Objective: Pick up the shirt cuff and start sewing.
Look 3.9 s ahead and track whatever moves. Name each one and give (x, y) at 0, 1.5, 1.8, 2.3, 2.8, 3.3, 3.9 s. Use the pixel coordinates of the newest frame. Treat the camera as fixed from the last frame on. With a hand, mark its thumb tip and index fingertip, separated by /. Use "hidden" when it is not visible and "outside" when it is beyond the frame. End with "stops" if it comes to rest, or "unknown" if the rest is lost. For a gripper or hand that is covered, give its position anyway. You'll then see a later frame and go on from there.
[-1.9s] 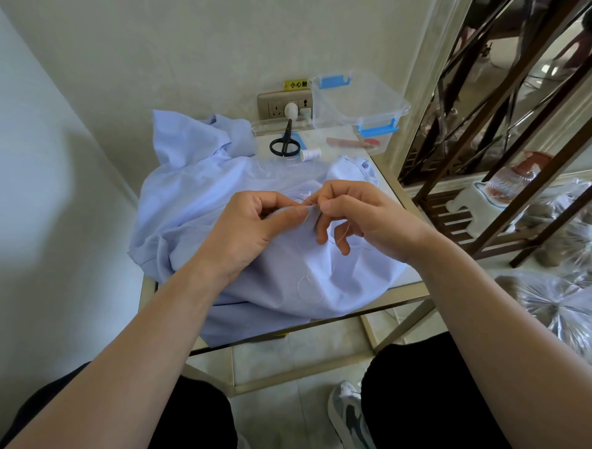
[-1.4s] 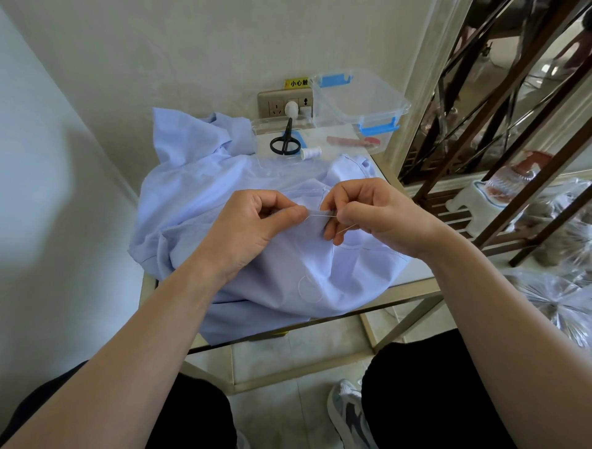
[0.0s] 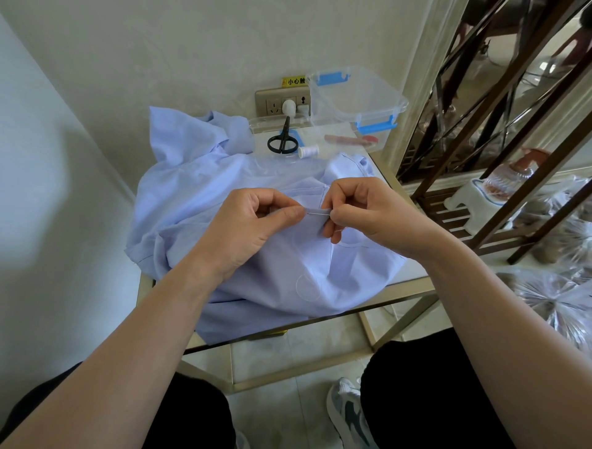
sewing needle with white thread: (319, 214) (308, 197) (304, 196) (294, 194) (290, 198) (291, 203) (311, 204)
left hand: (307, 210)/(304, 216) (296, 205)/(303, 210) (295, 200)/(302, 205) (297, 199)/(300, 207) (295, 199)/(297, 212) (290, 198)/(290, 213) (284, 187)/(282, 202)
right hand: (332, 217)/(340, 222) (320, 203)/(316, 211) (322, 200)/(318, 211) (316, 195)/(313, 202) (307, 196)/(305, 187) (295, 200)/(298, 199) (314, 210)/(314, 213)

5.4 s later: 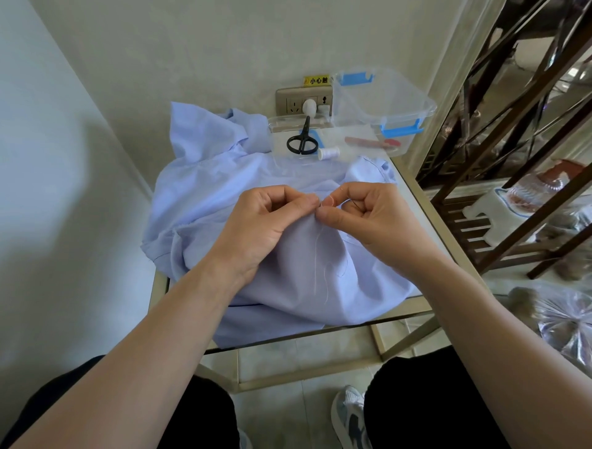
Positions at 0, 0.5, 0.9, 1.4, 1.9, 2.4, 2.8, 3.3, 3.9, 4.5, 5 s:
sewing needle with white thread: (346, 203) (349, 208) (342, 165) (328, 204) (330, 203) (339, 216) (339, 216) (338, 220) (334, 215) (333, 213) (329, 215)
left hand: (317, 198)/(320, 212) (312, 194)/(313, 208) (312, 199)/(316, 207) (319, 209)/(323, 216) (318, 214)/(321, 221) (317, 215)/(313, 228) (318, 211)/(309, 228) (319, 215)/(311, 229) (316, 214)/(321, 220) (315, 216)/(322, 218) (320, 219)/(330, 222)
right hand: (318, 212)/(328, 220) (318, 225)/(331, 229) (356, 182)/(341, 182) (341, 209)/(350, 217) (348, 207)/(351, 214) (353, 217)/(362, 217) (355, 216)/(361, 217) (353, 218)/(357, 220) (348, 213)/(353, 217) (348, 211)/(349, 214) (340, 213)/(342, 221)

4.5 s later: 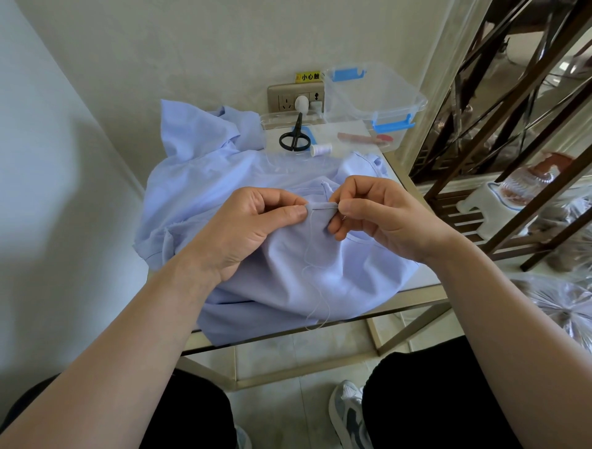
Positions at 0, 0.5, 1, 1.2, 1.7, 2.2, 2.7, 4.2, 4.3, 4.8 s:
sewing needle with white thread: (325, 208) (320, 211) (309, 202) (297, 201) (312, 200) (300, 199) (293, 210) (332, 204) (334, 197) (325, 237)
left hand: (306, 212)/(313, 214) (311, 215)/(321, 217) (307, 205)/(312, 209) (312, 205)/(316, 208) (312, 206)/(314, 212) (304, 197)/(310, 208) (291, 200)/(300, 215) (303, 191)/(308, 203) (305, 192)/(311, 201) (302, 193)/(307, 204)
right hand: (339, 206)/(340, 209) (331, 208)/(333, 216) (329, 203)/(328, 209) (321, 204)/(326, 211) (319, 204)/(321, 205) (313, 205)/(310, 192) (296, 214)/(303, 217) (312, 213)/(323, 217) (311, 199)/(327, 206) (303, 260)/(311, 260)

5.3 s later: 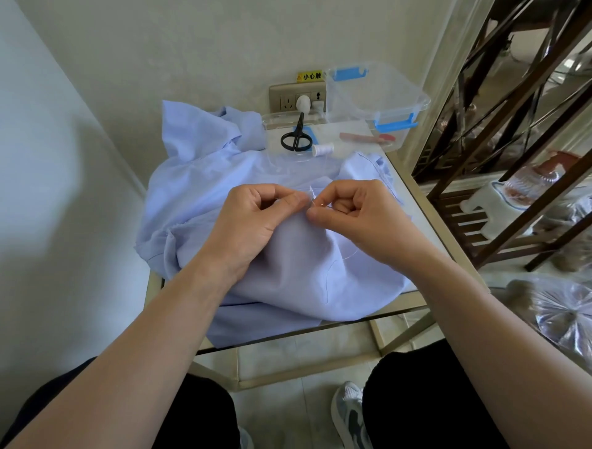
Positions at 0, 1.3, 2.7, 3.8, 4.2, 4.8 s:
sewing needle with white thread: (333, 206) (330, 212) (326, 216) (326, 211) (325, 210) (316, 213)
left hand: (306, 196)/(313, 205) (310, 208)/(303, 225) (308, 213)/(300, 226) (307, 209)/(316, 215) (309, 209)/(319, 216) (315, 214)/(323, 219)
right hand: (307, 213)/(317, 220) (345, 215)/(343, 219) (345, 219)/(348, 222) (341, 208)/(343, 212) (339, 209)/(339, 212) (332, 212)/(331, 219)

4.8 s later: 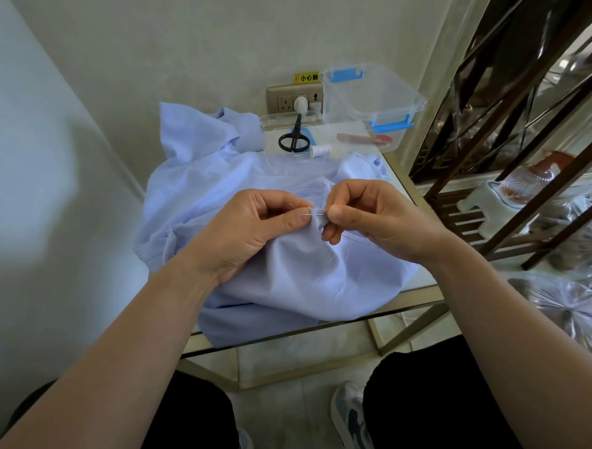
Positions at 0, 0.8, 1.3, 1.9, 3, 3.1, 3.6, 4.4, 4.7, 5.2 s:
sewing needle with white thread: (314, 214) (302, 204) (297, 200) (297, 238) (331, 276) (320, 236) (314, 215) (319, 177) (308, 206) (321, 219)
left hand: (313, 215)/(320, 220) (306, 208)/(310, 215) (303, 197)/(303, 210) (285, 190)/(288, 200) (288, 188)/(287, 202) (289, 189)/(288, 203) (290, 191)/(293, 204) (298, 204)/(305, 206) (307, 216)/(311, 216) (292, 215)/(288, 226)
right hand: (330, 213)/(329, 220) (327, 207)/(321, 211) (318, 203)/(317, 182) (300, 239)/(309, 238) (320, 312)/(314, 310) (301, 265)/(306, 262) (293, 225)/(300, 228) (327, 190)/(336, 197) (319, 213)/(318, 221) (333, 226)/(341, 231)

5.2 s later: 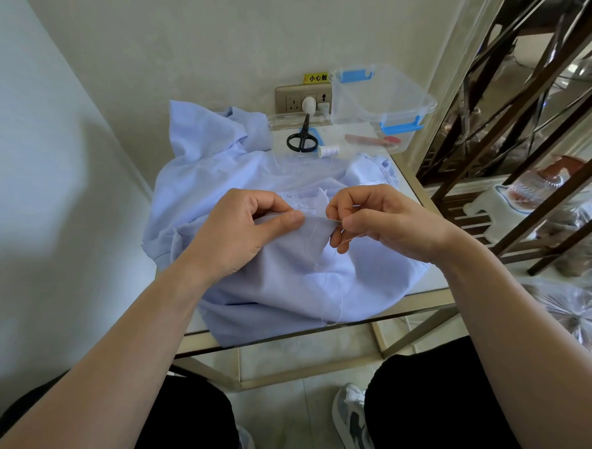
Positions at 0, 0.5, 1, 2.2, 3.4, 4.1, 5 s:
sewing needle with white thread: (331, 219) (330, 222) (330, 224) (328, 218) (318, 206) (302, 210) (349, 359)
left hand: (302, 215)/(298, 225) (304, 212)/(292, 231) (310, 216)/(310, 222) (306, 214)/(311, 218) (308, 205)/(315, 216) (316, 211)/(317, 223) (289, 192)/(293, 201)
right hand: (343, 227)/(351, 232) (345, 228)/(351, 230) (345, 230)/(352, 231) (340, 222)/(346, 226) (329, 210)/(332, 212) (322, 211)/(320, 202) (359, 355)/(352, 353)

